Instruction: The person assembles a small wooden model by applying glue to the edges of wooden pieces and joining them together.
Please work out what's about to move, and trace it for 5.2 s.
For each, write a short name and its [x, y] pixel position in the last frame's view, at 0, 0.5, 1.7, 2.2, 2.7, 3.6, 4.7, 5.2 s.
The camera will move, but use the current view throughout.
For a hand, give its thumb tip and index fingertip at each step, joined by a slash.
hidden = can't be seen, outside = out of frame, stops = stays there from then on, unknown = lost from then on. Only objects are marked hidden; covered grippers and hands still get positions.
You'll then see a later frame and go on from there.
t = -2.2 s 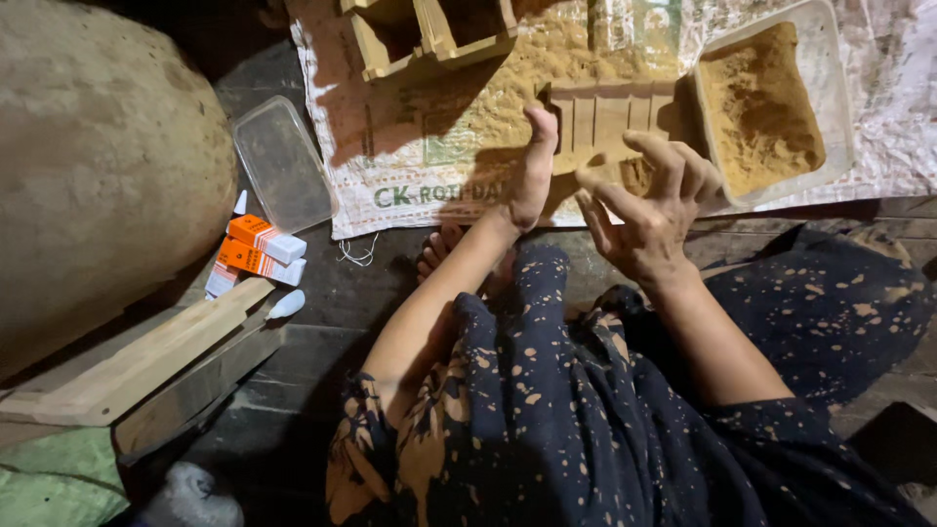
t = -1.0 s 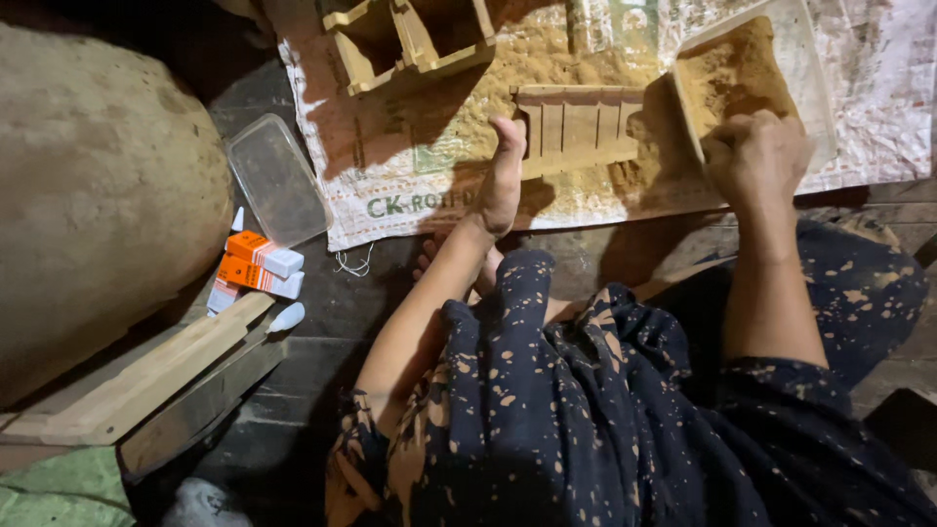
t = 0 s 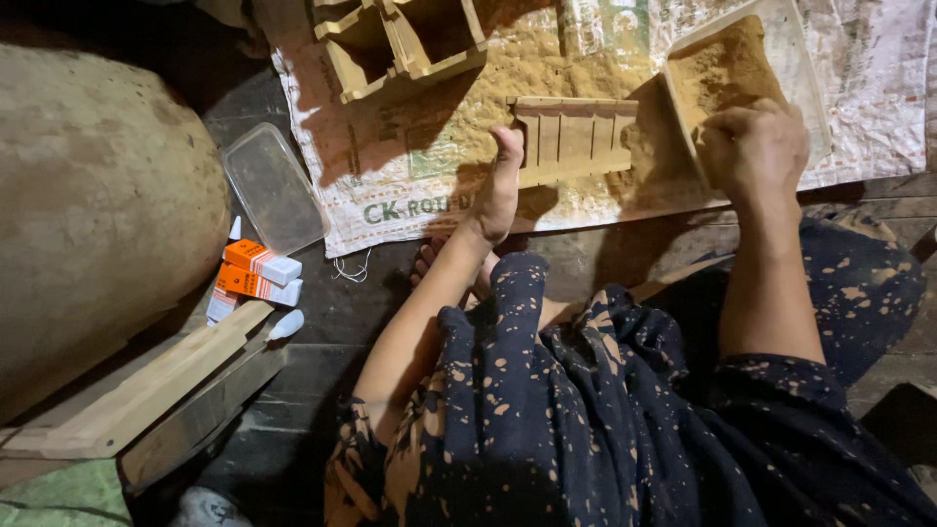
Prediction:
small grooved wooden box: [574, 138] [578, 137] [570, 139] [559, 125] [558, 132] [574, 132] stops
white plastic glue bottle: hidden hidden outside outside outside [586, 212] [579, 217] [579, 218]
left hand: [513, 133]/[525, 151] [516, 129]/[524, 153] [495, 150]/[494, 133] [476, 138]/[500, 163] [487, 151]/[476, 141] [485, 164]/[508, 134] [513, 138]/[546, 134] [517, 139]/[545, 128]
right hand: [735, 121]/[706, 129] [654, 156]/[656, 156] [733, 110]/[757, 102] outside outside [587, 215]/[592, 202] [580, 219]/[580, 214] [580, 220]/[581, 213]

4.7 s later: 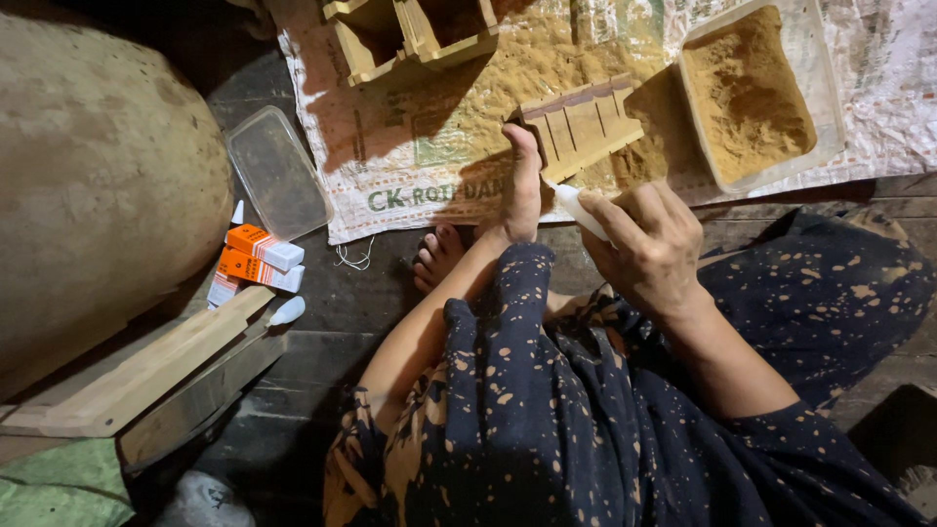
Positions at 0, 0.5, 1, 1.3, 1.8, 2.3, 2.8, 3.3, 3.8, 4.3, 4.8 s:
small grooved wooden box: [581, 127] [583, 129] [581, 130] [579, 130] [578, 133] [576, 133] [576, 134] [547, 116] [507, 114] [502, 115] [657, 172]
white plastic glue bottle: [584, 211] [584, 212] [596, 204] [606, 196] [621, 188] [638, 180] [654, 172] [838, 143] outside outside hidden
left hand: [519, 129]/[552, 126] [523, 131]/[551, 120] [517, 126]/[548, 116] [513, 126]/[544, 115] [510, 130]/[537, 116] [505, 131]/[526, 115] [504, 133]/[529, 119] [535, 166]/[531, 128] [500, 93]/[497, 100] [488, 149]/[482, 138] [548, 304]/[572, 288]
right hand: [585, 212]/[585, 208] [584, 213]/[586, 207] [599, 207]/[602, 198] [613, 198]/[613, 191] [625, 191]/[631, 183] [644, 182]/[647, 173] [661, 174]/[662, 164] [829, 144]/[853, 138] outside [923, 233]/outside outside

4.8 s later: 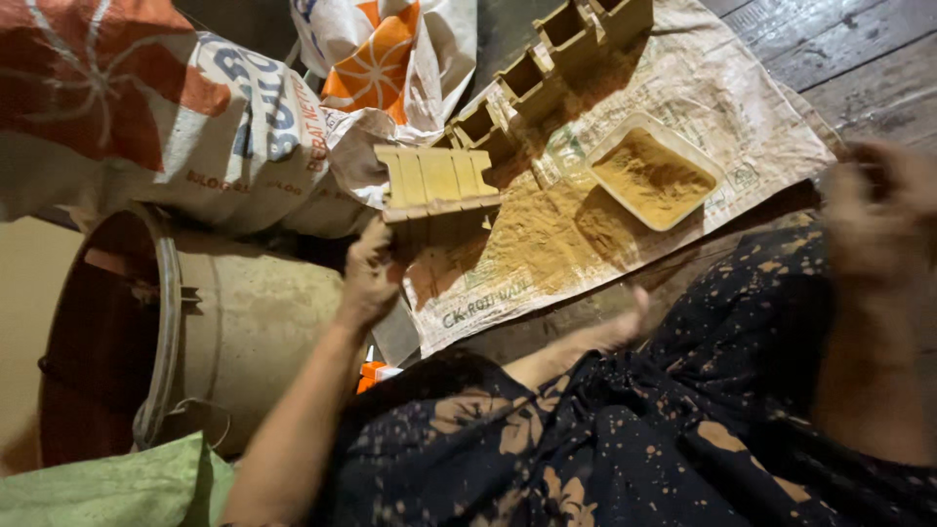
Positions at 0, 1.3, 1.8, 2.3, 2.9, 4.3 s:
small grooved wooden box: [435, 181] [514, 262] [526, 262] stops
left hand: [426, 250]/[425, 234] [512, 272]/[505, 271] [522, 281]/[511, 282] [528, 285]/[521, 283] stops
right hand: [811, 167]/[819, 144] [627, 184]/[633, 174] [549, 221]/[549, 218] [509, 241]/[517, 228] [515, 243]/[523, 231] [512, 250]/[530, 224]

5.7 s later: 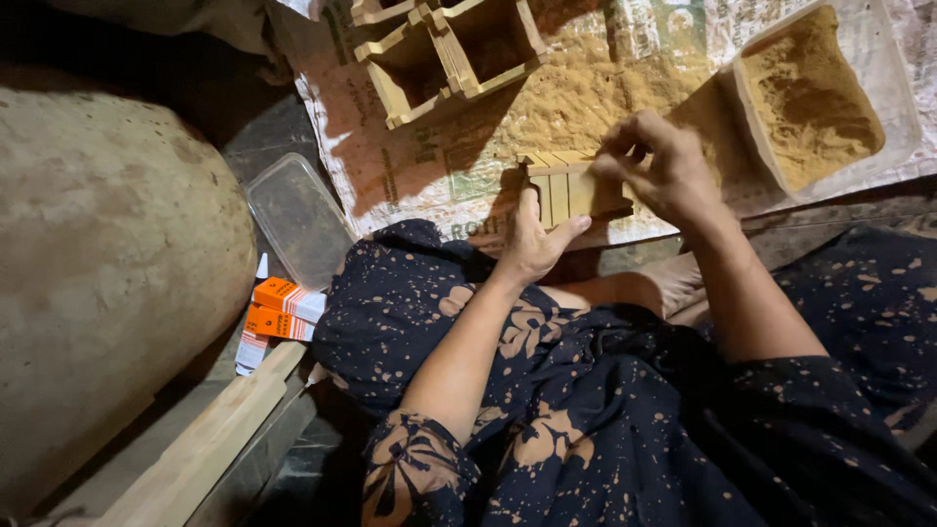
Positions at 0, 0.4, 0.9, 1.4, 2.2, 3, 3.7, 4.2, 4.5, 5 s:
small grooved wooden box: [575, 187] [550, 177] [569, 182] [573, 187] [578, 186] [566, 189] [567, 189] [576, 185] [575, 185] [564, 188]
left hand: [593, 222]/[561, 205] [556, 202]/[530, 180] [564, 218]/[537, 198] [583, 222]/[557, 208] [587, 225]/[557, 201] [583, 228]/[552, 209] [582, 225]/[558, 194] [585, 222]/[553, 204] stops
right hand: [593, 175]/[606, 156] [667, 131]/[666, 116] [634, 141]/[639, 141] [582, 175]/[583, 154] [627, 122]/[633, 111] [578, 173]/[575, 168] [547, 172]/[564, 146] [655, 137]/[632, 112] [643, 123]/[648, 125] [552, 164]/[571, 147]

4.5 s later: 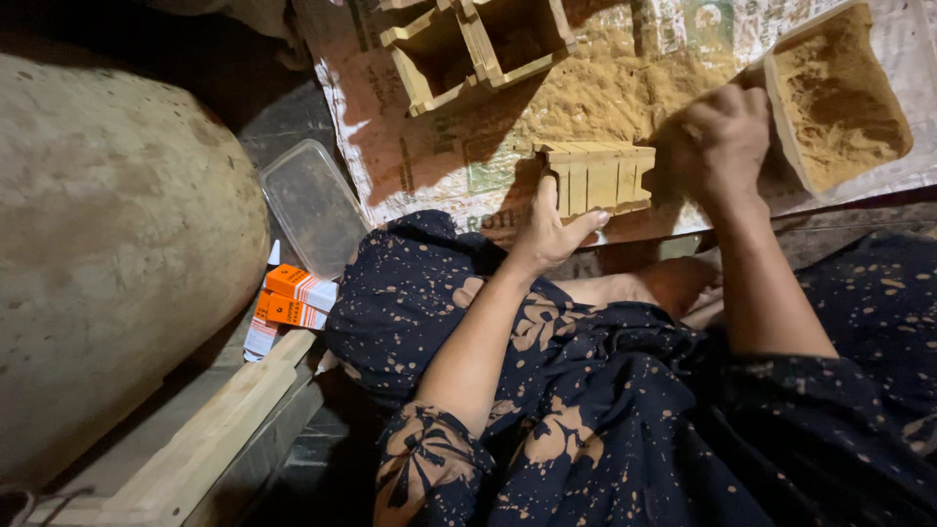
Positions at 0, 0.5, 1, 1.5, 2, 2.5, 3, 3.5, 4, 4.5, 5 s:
right hand: [665, 119]/[670, 120] [574, 156]/[593, 139] [569, 149]/[592, 128] [607, 164]/[622, 142] [675, 115]/[657, 111] [665, 145]/[672, 141] [644, 163]/[667, 139] [648, 165]/[669, 132] [664, 161]/[675, 161] [619, 166]/[635, 163] [650, 130]/[654, 122]

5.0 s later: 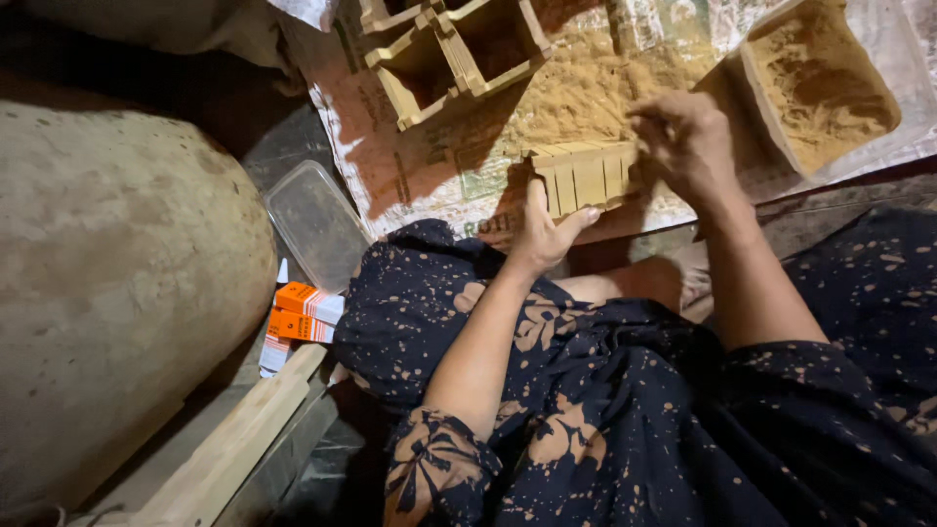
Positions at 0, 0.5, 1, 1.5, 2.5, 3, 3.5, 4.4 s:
small grooved wooden box: [583, 176] [583, 176] [575, 179] [584, 175] [571, 180] [575, 174] [571, 178] [599, 202]
left hand: [593, 209]/[562, 194] [593, 209]/[562, 196] [589, 213]/[559, 192] [593, 208]/[554, 202] [580, 210]/[557, 196] [585, 213]/[564, 180] [583, 211]/[551, 185] [536, 215]/[557, 238]
right hand: [633, 124]/[636, 116] [661, 131]/[670, 137] [588, 155]/[611, 137] [663, 136]/[645, 120] [575, 147]/[596, 133] [590, 134]/[600, 125] outside outside

